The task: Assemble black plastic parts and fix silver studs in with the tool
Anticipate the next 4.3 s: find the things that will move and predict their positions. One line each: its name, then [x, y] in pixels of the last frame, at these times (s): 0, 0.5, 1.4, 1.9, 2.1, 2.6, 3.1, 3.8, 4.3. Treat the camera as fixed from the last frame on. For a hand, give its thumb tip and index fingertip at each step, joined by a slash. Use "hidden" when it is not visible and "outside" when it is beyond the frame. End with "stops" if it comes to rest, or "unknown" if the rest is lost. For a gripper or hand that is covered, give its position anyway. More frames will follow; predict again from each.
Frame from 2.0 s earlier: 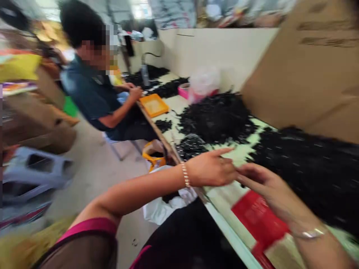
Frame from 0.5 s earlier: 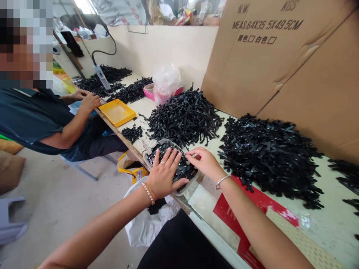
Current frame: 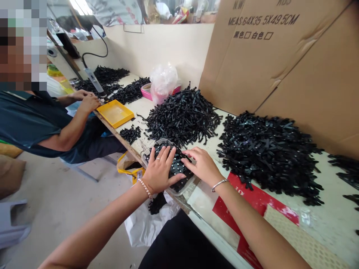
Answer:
flat black plastic strip: hidden hidden hidden hidden hidden hidden hidden [213, 175] outside
black plastic arm with rounded end: hidden hidden hidden hidden hidden [258, 187] [194, 161] [266, 202] outside
left hand: [184, 175]/[175, 150] [181, 175]/[174, 152] [179, 138]/[177, 143] [179, 139]/[177, 138] [179, 132]/[178, 130] [183, 144]/[183, 143] [180, 150]/[182, 150] [222, 185]/[220, 177] outside
right hand: [183, 159]/[182, 154] [184, 159]/[183, 157] [312, 228]/[305, 204] [354, 236]/[332, 221] [352, 232]/[328, 223] [258, 190]/[247, 177] [189, 160]/[184, 155] [265, 199]/[251, 185] outside

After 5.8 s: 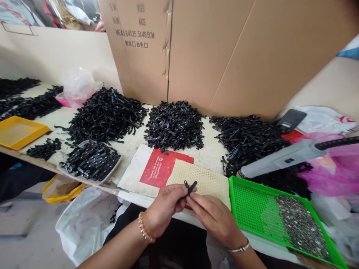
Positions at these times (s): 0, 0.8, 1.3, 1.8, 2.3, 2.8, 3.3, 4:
flat black plastic strip: [187, 187] [186, 185] [158, 168] [156, 175] [169, 177] [176, 185] [178, 180] [185, 199]
black plastic arm with rounded end: [190, 191] [191, 188] [165, 176] [161, 185] [177, 190] [180, 198] [185, 200] [188, 225]
short black plastic link: hidden hidden hidden [181, 141] [177, 170] [184, 177] [181, 177] [189, 183]
left hand: [190, 187]/[195, 195] [195, 188]/[196, 197] [163, 168]/[163, 177] [159, 174]/[161, 184] [171, 176]/[178, 179] [179, 187]/[183, 193] [184, 189]/[187, 197] [190, 202]/[193, 210]
right hand: [200, 211]/[189, 201] [198, 209]/[190, 200] [179, 156]/[179, 147] [178, 148]/[180, 141] [180, 180]/[180, 169] [190, 176]/[188, 172] [188, 182]/[187, 178] [192, 181]/[190, 172]

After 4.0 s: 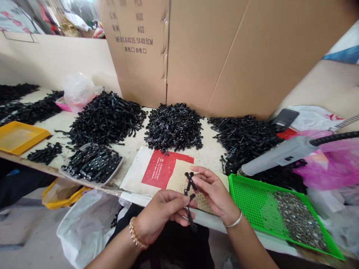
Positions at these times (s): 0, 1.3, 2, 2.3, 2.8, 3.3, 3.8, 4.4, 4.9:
flat black plastic strip: [187, 196] [187, 191] [174, 189] [175, 183] [189, 179] [217, 176] stops
black plastic arm with rounded end: [191, 220] [190, 212] [191, 203] [188, 195] [198, 203] [218, 193] [216, 195] stops
short black plastic link: [190, 181] [190, 182] [186, 181] [185, 187] [197, 189] [222, 185] stops
grey electric screwdriver: [278, 156] [278, 156] [278, 156] [278, 156] [278, 156] [344, 174] outside [348, 205] outside
left hand: [192, 198]/[195, 206] [193, 194]/[194, 198] [187, 188]/[179, 180] [185, 188]/[181, 185] [199, 189]/[196, 189] [226, 184]/[220, 183] [225, 187]/[217, 183] [226, 188]/[219, 184] [229, 188]/[220, 185]
right hand: [193, 179]/[191, 170] [192, 184]/[193, 175] [191, 183]/[193, 182] [190, 195]/[189, 190] [211, 205]/[216, 194] [271, 172]/[278, 164] [292, 193]/[291, 188] [284, 191]/[284, 188] [300, 171]/[292, 166]

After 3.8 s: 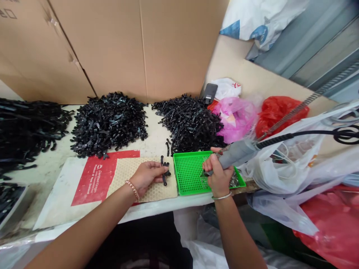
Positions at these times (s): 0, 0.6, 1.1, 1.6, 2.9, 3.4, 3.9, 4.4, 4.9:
grey electric screwdriver: [233, 155] [229, 156] [231, 137] [197, 132] [191, 135] [233, 138] [237, 158] [229, 156] [229, 156]
right hand: [212, 154]/[213, 150] [208, 155]/[210, 152] [206, 136]/[205, 133] [177, 135]/[180, 131] [169, 140]/[173, 138] [197, 143]/[200, 136] [215, 158]/[217, 152] [210, 156]/[212, 151] [209, 157]/[212, 152]

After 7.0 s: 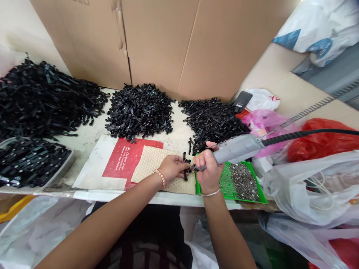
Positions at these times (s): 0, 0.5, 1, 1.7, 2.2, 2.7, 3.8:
grey electric screwdriver: [232, 151] [224, 147] [273, 163] [215, 129] stops
right hand: [207, 150]/[208, 146] [202, 151]/[202, 147] [245, 159]/[247, 156] [219, 194]/[218, 188] [211, 190]/[208, 180] [210, 196]/[207, 183] [210, 190]/[205, 180]

